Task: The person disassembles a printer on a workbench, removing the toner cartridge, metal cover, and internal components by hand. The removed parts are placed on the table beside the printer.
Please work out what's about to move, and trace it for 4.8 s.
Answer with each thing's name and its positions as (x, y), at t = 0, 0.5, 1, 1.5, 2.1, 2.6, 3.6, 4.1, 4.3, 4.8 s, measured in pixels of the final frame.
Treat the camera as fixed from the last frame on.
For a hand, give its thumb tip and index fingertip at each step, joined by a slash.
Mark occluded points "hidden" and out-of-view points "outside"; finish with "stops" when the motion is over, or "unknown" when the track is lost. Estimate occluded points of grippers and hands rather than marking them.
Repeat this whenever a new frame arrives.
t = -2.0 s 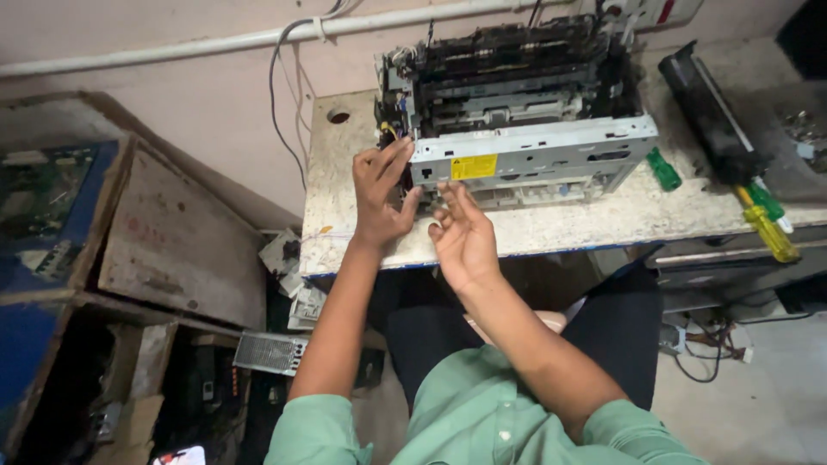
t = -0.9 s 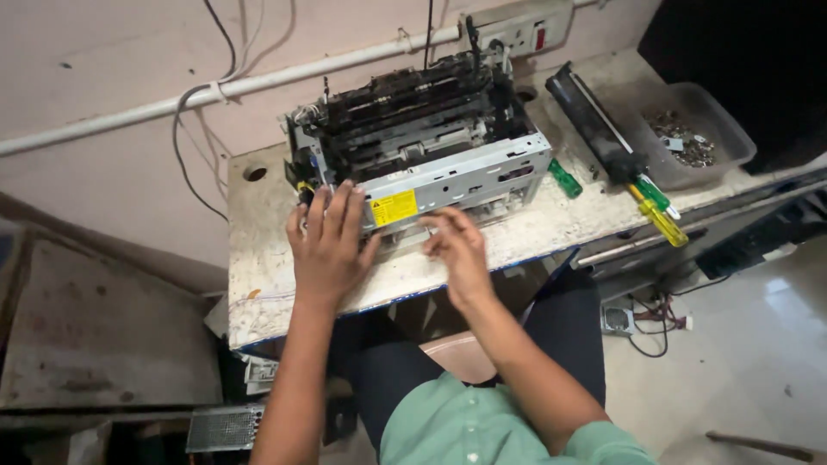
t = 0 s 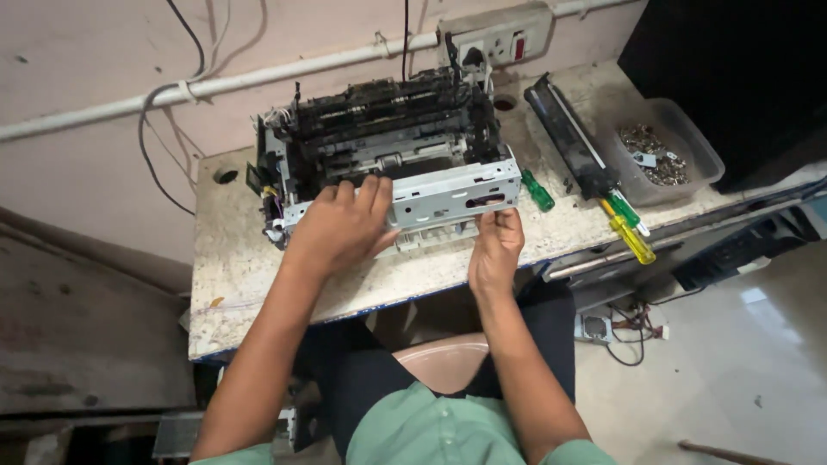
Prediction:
open laser printer chassis: (385, 158) (387, 161) (397, 160) (401, 163) (394, 160) (387, 154) (382, 136) (388, 136) (406, 151) (415, 161)
metal cover plate with yellow label: (408, 200) (421, 195) (420, 200) (419, 214) (422, 199) (423, 185) (406, 168) (406, 197) (415, 215) (422, 223)
left hand: (395, 233)/(381, 179) (390, 236)/(389, 176) (422, 146)/(412, 167) (419, 140)/(405, 188) (424, 142)/(410, 162) (375, 246)/(358, 168) (362, 205)/(338, 163) (363, 227)/(308, 211) (355, 280)/(322, 265) (358, 262)/(361, 245)
right hand: (490, 213)/(491, 205) (486, 231)/(498, 192) (507, 230)/(503, 198) (506, 239)/(507, 206) (500, 191)/(501, 179) (489, 199)/(491, 181) (458, 84)/(482, 75) (487, 97)/(513, 117) (508, 119)/(532, 144) (525, 139)/(541, 165)

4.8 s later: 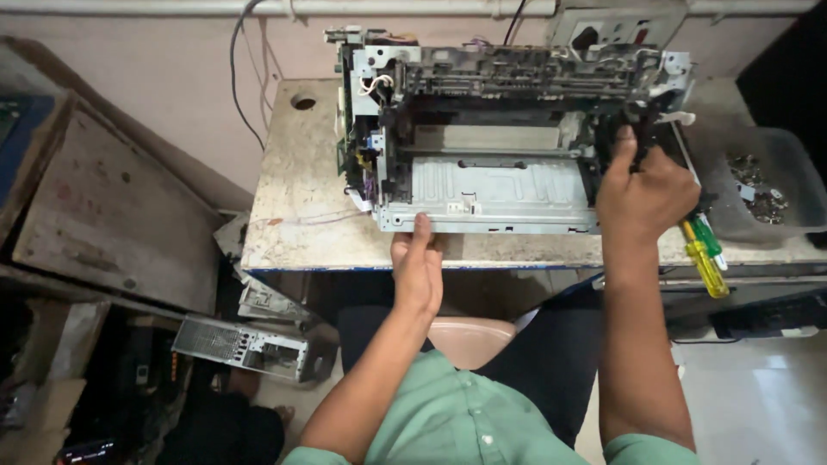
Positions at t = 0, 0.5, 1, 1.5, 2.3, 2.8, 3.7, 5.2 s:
open laser printer chassis: (504, 132) (505, 137) (505, 146) (499, 154) (476, 156) (474, 151) (499, 140) (484, 142)
metal cover plate with yellow label: (494, 196) (492, 200) (497, 214) (496, 224) (493, 221) (490, 222) (493, 212) (486, 227)
left hand: (419, 219)/(423, 204) (427, 231)/(422, 213) (423, 246)/(418, 227) (375, 246)/(410, 230) (365, 244)/(405, 227) (363, 245)/(403, 229) (372, 238)/(421, 231) (394, 206)/(368, 166)
right hand: (628, 136)/(633, 168) (633, 147)/(635, 169) (639, 151)/(642, 178) (637, 164)/(635, 189) (691, 203)/(666, 176) (753, 273)/(713, 237) (596, 209)/(603, 203) (583, 214)/(594, 205)

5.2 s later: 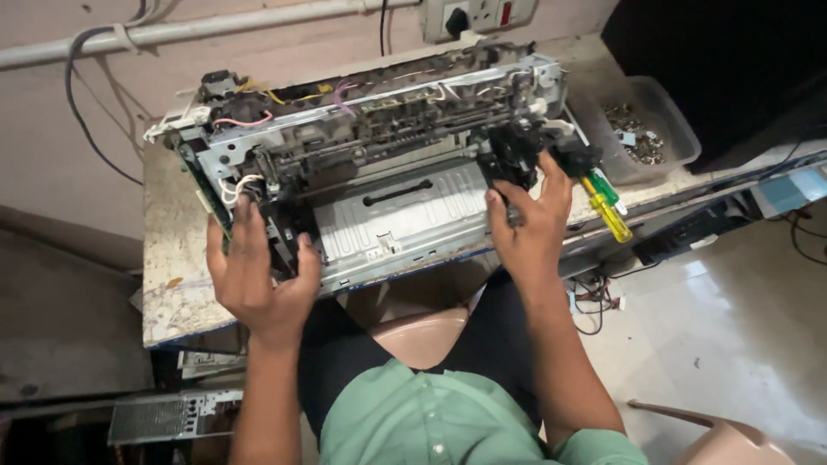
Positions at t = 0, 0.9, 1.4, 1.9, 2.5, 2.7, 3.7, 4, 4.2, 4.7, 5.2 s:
open laser printer chassis: (375, 149) (388, 155) (402, 163) (399, 149) (410, 157) (405, 150) (400, 168) (397, 158) (406, 153) (404, 144) (409, 147)
metal cover plate with yellow label: (403, 226) (403, 226) (407, 249) (398, 235) (454, 227) (455, 222) (461, 234) (452, 222) (455, 222) (445, 215) (450, 212)
left hand: (298, 237)/(253, 204) (309, 245)/(267, 218) (318, 260)/(276, 242) (311, 246)/(270, 221) (316, 259)/(275, 238) (315, 262)/(269, 229) (378, 228)/(336, 178) (373, 215)/(331, 164) (365, 205)/(324, 151) (344, 162)/(317, 123) (346, 170)/(324, 130)
right hand: (491, 196)/(499, 185) (418, 196)/(397, 185) (440, 215)/(417, 196) (391, 214)/(378, 193) (379, 221)/(371, 205) (358, 210)/(364, 189) (342, 228)/(329, 190) (344, 222)/(337, 191) (354, 211)/(344, 189) (350, 200)/(346, 183) (347, 192)/(353, 178)

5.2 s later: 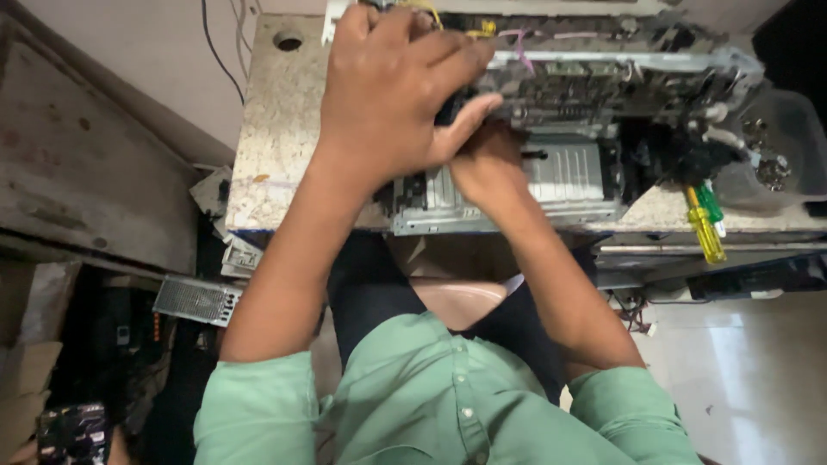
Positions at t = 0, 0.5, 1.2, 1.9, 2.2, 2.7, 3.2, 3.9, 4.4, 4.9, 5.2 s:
open laser printer chassis: (536, 101) (536, 94) (524, 94) (517, 99) (518, 99) (509, 90) (507, 75) (472, 83) (487, 78) stops
metal cover plate with yellow label: (543, 183) (497, 187) (506, 180) (498, 182) (493, 183) (490, 168) (498, 155) (500, 193) (503, 217) (502, 221) (498, 215)
left hand: (485, 104)/(478, 55) (480, 82)/(469, 41) (476, 72)/(469, 27) (476, 81)/(470, 35) (464, 82)/(462, 37) (449, 51)/(447, 13) outside outside (407, 46)/outside (411, 241)/(407, 208) (405, 235)/(407, 223)
right hand: (444, 135)/(450, 123) (491, 128)/(497, 130) (546, 137)/(557, 131) (543, 119)/(548, 116) (544, 118)/(550, 109) (534, 102)/(545, 111) (538, 79)/(554, 102) (559, 179)/(577, 195) (567, 197)/(576, 190) (572, 179)/(598, 157) (567, 180)/(593, 143)

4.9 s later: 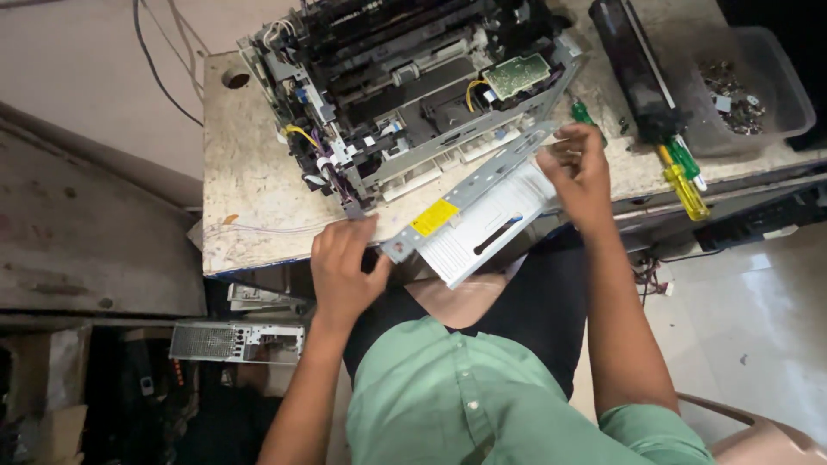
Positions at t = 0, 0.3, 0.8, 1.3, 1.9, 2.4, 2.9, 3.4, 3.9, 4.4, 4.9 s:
open laser printer chassis: (411, 88) (411, 88) (413, 86) (410, 88) (412, 100) (414, 107) (409, 103) (412, 94) (409, 75) (416, 48) (407, 56)
metal cover plate with yellow label: (481, 213) (476, 208) (464, 209) (455, 216) (461, 204) (463, 204) (465, 202) (459, 207) (461, 216) (468, 217) (459, 220)
left hand: (388, 253)/(376, 221) (382, 248)/(380, 236) (392, 235)/(307, 178) (387, 210)/(317, 180) (391, 199)/(315, 156) (397, 197)/(314, 144) (397, 195)/(316, 146) (397, 202)/(308, 152) (386, 227)/(310, 173) (361, 227)/(262, 181) (362, 206)/(279, 157)
right hand: (541, 159)/(564, 132) (537, 161)/(557, 119) (524, 158)/(540, 135) (523, 162)/(552, 138) (511, 160)/(535, 128) (502, 157)/(540, 119) (504, 154)/(539, 112) (506, 166)/(534, 125) (524, 181)/(533, 156) (550, 191)/(542, 177) (553, 188)/(535, 166)

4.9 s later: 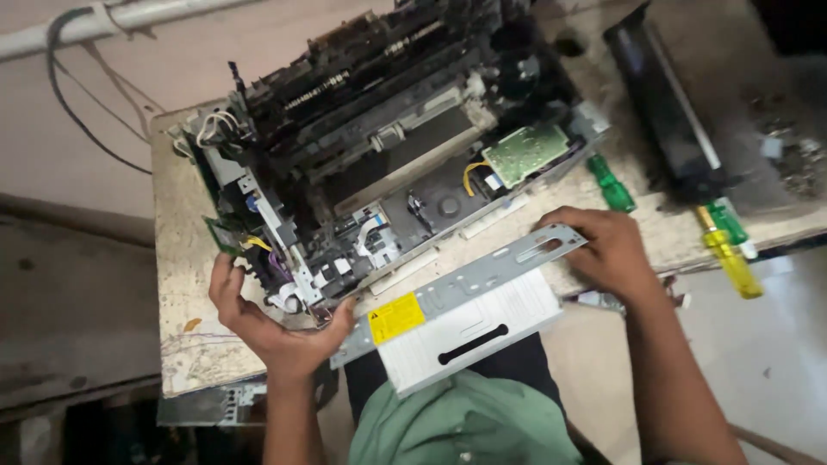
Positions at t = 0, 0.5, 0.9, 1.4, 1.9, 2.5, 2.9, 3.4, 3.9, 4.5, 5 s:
open laser printer chassis: (385, 155) (369, 154) stops
metal cover plate with yellow label: (463, 313) (459, 289) (567, 265) outside (808, 92) stops
left hand: (347, 299)/(237, 269) (289, 277)/(196, 271) (256, 282)/(200, 267) (267, 275)/(204, 261) (275, 277)/(208, 270) (287, 158)/(296, 149) (274, 157)/(289, 142) (278, 160)/(290, 144) (447, 229)/(416, 143) (485, 223)/(460, 154) (485, 232)/(458, 160)
right hand: (570, 249)/(547, 225) (569, 241)/(558, 235) (740, 230)/(699, 197) outside (820, 176)/outside (454, 134)/(450, 93) (584, 363)/(583, 318) (569, 231)/(511, 188) (660, 132)/(669, 50) (616, 148)/(627, 65) (536, 159)/(537, 147)

